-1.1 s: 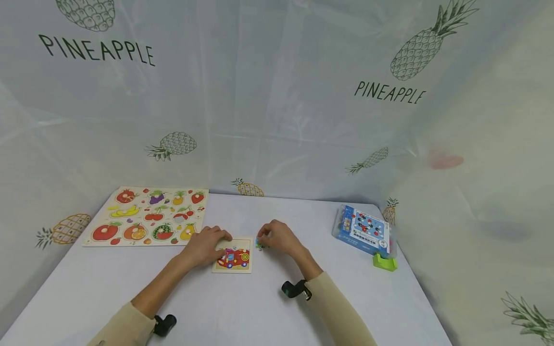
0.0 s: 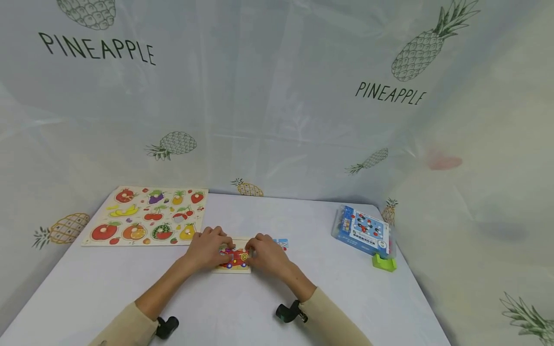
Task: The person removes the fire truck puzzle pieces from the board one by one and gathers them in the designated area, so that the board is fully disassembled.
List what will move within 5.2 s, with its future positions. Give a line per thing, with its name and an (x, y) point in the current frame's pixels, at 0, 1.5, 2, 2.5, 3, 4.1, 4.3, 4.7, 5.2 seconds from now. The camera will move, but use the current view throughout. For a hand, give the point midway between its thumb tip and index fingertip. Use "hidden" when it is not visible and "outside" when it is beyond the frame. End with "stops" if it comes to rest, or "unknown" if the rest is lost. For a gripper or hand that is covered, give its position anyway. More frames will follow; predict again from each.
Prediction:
red and yellow jigsaw piece with hose reel: (244, 256) (246, 254) (267, 251) (285, 254) stops
right hand: (246, 261) (248, 256) (272, 251) (289, 254) (289, 255) (289, 254) (289, 254) (289, 254) (280, 249)

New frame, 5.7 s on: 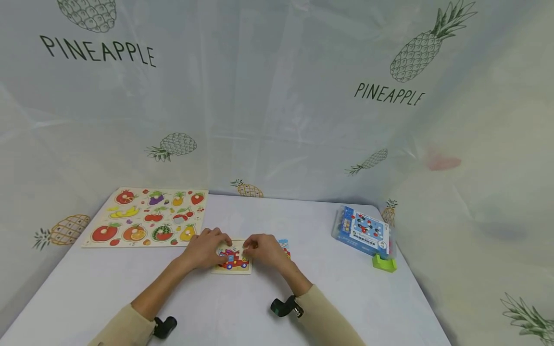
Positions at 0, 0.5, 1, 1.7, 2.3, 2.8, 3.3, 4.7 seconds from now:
red and blue jigsaw piece with truck door: (232, 257) (232, 257) (231, 256) (232, 254) (246, 251) (267, 252) (273, 257) (272, 256)
right hand: (243, 254) (234, 256) (234, 255) (233, 251) (250, 246) (272, 249) (275, 254) (275, 254)

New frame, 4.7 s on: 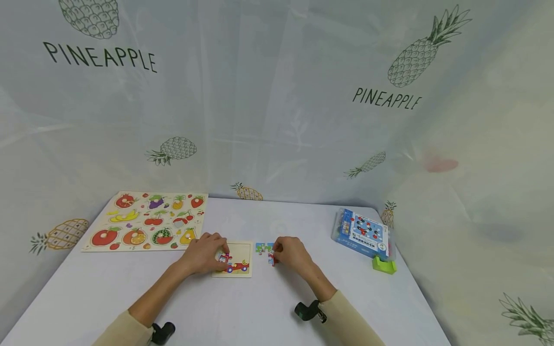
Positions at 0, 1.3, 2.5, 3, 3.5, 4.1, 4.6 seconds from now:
right hand: (275, 256) (274, 259) (235, 259) (226, 261) stops

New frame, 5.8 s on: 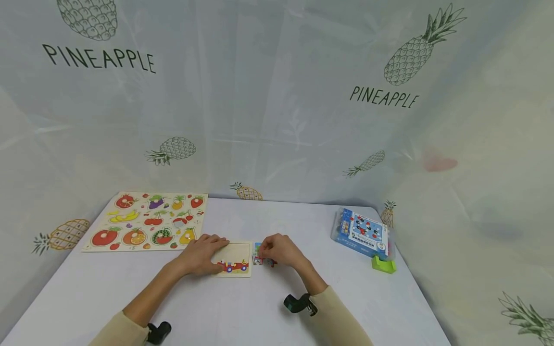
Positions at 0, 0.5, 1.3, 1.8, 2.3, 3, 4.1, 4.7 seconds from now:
left hand: (225, 259) (226, 259) (225, 259) (225, 259) (225, 259) (225, 259) (225, 261) (223, 270)
right hand: (260, 258) (261, 258) (261, 258) (261, 258) (261, 259) (262, 258) (252, 262) (242, 270)

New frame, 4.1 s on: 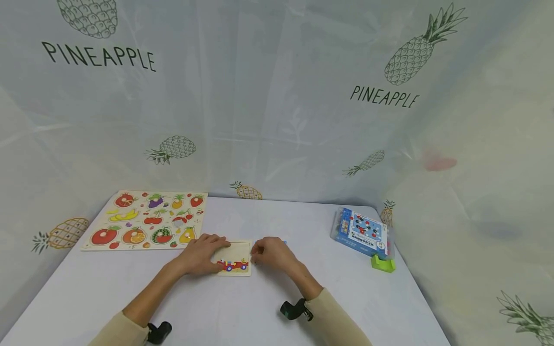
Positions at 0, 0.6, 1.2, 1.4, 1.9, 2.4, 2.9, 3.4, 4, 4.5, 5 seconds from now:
jigsaw piece with rear wheel: (243, 267) (243, 267) (244, 266) (244, 266) (243, 266) (245, 265) (268, 261) (285, 271) stops
right hand: (252, 261) (242, 269) (243, 268) (243, 268) (242, 268) (245, 265) (270, 261) (287, 269) (286, 268) (287, 270) (277, 265)

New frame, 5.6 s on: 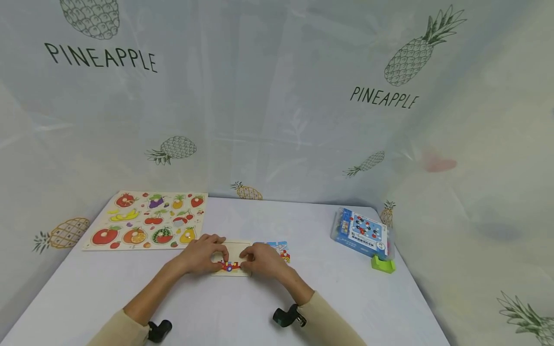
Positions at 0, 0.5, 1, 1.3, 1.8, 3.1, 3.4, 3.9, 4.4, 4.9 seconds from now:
jigsaw piece with front wheel: (230, 268) (230, 268) (230, 268) (235, 267) (260, 269) (271, 271) stops
right hand: (241, 266) (234, 271) (235, 270) (240, 269) (264, 270) (274, 270) (269, 268) (235, 268) (220, 269) (225, 263)

